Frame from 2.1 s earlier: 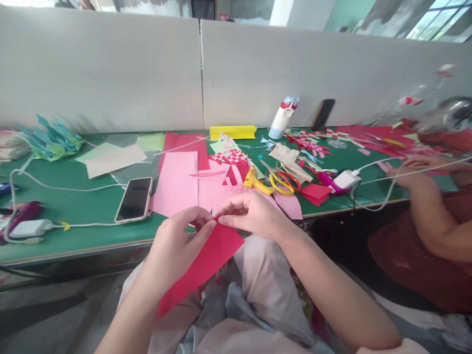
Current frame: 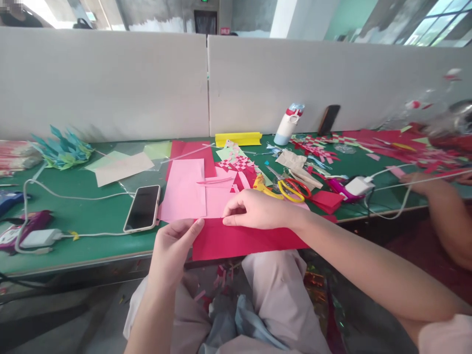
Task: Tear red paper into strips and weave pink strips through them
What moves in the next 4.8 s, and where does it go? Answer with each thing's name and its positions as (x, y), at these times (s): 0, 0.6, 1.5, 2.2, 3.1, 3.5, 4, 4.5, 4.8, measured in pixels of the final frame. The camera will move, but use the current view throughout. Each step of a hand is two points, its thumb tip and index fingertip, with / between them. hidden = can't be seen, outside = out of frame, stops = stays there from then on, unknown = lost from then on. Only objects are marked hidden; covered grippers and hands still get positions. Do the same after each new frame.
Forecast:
long creased red paper sheet: (240, 240) (246, 247) (216, 249) (208, 251) (253, 263) (238, 259) (210, 255) (203, 251) (201, 227)
left hand: (204, 221)/(205, 221) (208, 227)/(207, 225) (165, 233)/(161, 229) (156, 237)/(151, 235) (217, 228)/(213, 233) (197, 226)/(193, 230) (164, 231)/(160, 229) (157, 235)/(152, 231) (156, 227)/(150, 225)
right hand: (226, 222)/(228, 227) (233, 234)/(235, 236) (265, 237)/(260, 234) (274, 238)/(263, 233) (241, 252)/(241, 244) (260, 260)/(252, 248) (276, 258)/(265, 247) (272, 248)/(261, 240) (264, 203)/(260, 196)

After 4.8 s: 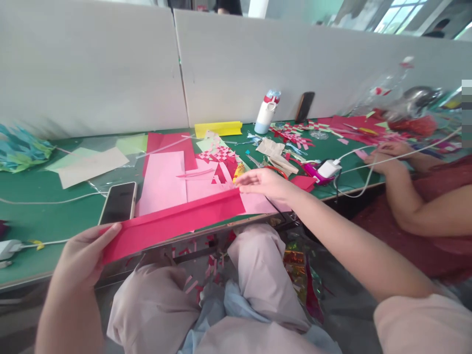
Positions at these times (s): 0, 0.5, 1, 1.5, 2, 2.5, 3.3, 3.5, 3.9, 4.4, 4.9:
long creased red paper sheet: (177, 221) (197, 180) (188, 215) (188, 219) (192, 230) (181, 224) (218, 237) (211, 228) (208, 221) (203, 212) (200, 209)
left hand: (128, 226)/(123, 225) (180, 232)/(176, 224) (171, 208)/(188, 202) (175, 223)/(170, 228) (178, 228)/(174, 236) (171, 227)/(167, 233) (182, 188)/(170, 171) (191, 174)/(190, 170) (191, 177)/(191, 180) (190, 177)/(191, 182) (191, 176)/(189, 179)
right hand: (240, 191)/(236, 185) (195, 188)/(195, 188) (193, 217)/(187, 213) (203, 214)/(207, 210) (205, 216)/(208, 213) (209, 242)/(210, 240) (195, 185)/(200, 191) (192, 189)/(200, 195) (192, 175)/(193, 176) stops

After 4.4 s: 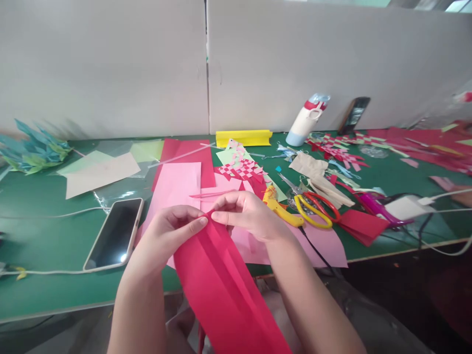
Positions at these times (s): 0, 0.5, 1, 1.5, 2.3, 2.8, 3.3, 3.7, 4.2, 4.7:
left hand: (209, 218)/(208, 224) (209, 218)/(205, 221) (210, 215)/(204, 222) (210, 213)/(205, 219) stops

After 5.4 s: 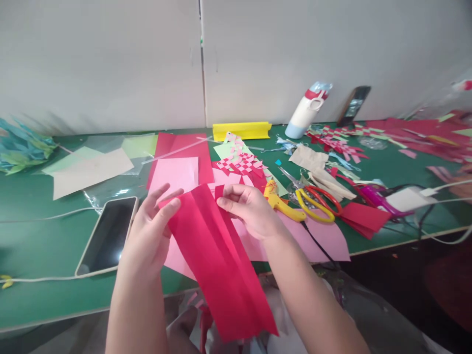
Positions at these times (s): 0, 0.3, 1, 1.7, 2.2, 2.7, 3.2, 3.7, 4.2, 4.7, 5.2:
long creased red paper sheet: (220, 260) (217, 264) (219, 267) (222, 269) (222, 268) (221, 264) (221, 261) (215, 251) (215, 253) (217, 258) (218, 260)
left hand: (183, 196)/(175, 184) (209, 204)/(203, 196) (210, 203)/(199, 200) (213, 203)/(205, 198) (213, 201)/(204, 199) (211, 200)/(202, 196) (207, 199)/(198, 197) (215, 204)/(204, 202) (213, 204)/(204, 201) (211, 204)/(202, 201) (210, 202)/(201, 200)
right hand: (216, 201)/(220, 198) (215, 194)/(218, 192) (211, 203)/(210, 199) (210, 206)/(213, 200) (210, 207)/(213, 198) (211, 208)/(214, 201) (210, 212)/(212, 204) (213, 202)/(215, 198) (213, 207)/(215, 201) (214, 208)/(214, 200) (213, 211)/(213, 204)

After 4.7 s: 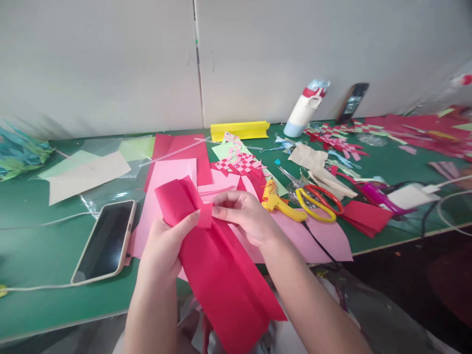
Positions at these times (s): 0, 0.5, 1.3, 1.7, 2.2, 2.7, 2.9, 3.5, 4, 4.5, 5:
long creased red paper sheet: (215, 264) (216, 266) (212, 256) (199, 249) (197, 256) (211, 241) (215, 243) (215, 241) (226, 243) (244, 248) (226, 243)
left hand: (208, 207)/(200, 204) (207, 205)/(199, 204) (203, 205)/(191, 195) (210, 209)/(199, 201) (208, 208)/(197, 202) (195, 209)/(190, 201) (189, 202)/(180, 199) (209, 215)/(207, 197) (223, 226)/(221, 220) (219, 207)/(209, 195) (217, 206)/(213, 201)
right hand: (211, 212)/(212, 203) (211, 215)/(211, 207) (216, 207)/(218, 201) (213, 205)/(216, 202) (209, 210)/(213, 207) (220, 203)/(223, 204) (217, 204)/(219, 204) (236, 179)/(233, 183) (246, 174)/(242, 178) (243, 177)/(238, 182) (217, 206)/(218, 210)

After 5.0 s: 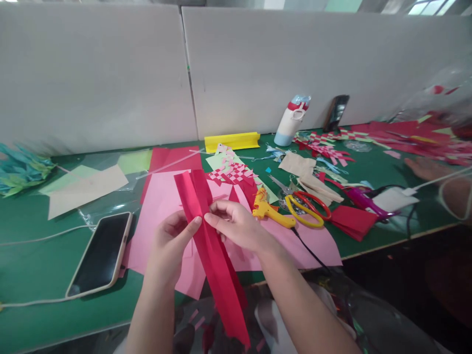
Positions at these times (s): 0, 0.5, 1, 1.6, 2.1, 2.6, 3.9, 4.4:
left hand: (204, 215)/(202, 211) (203, 220)/(202, 215) (198, 220)/(200, 211) stops
right hand: (204, 215)/(207, 219) (202, 215)/(206, 215) (201, 219)/(205, 218) (201, 225)/(204, 221) (200, 228)/(203, 222) (202, 222)/(206, 220) stops

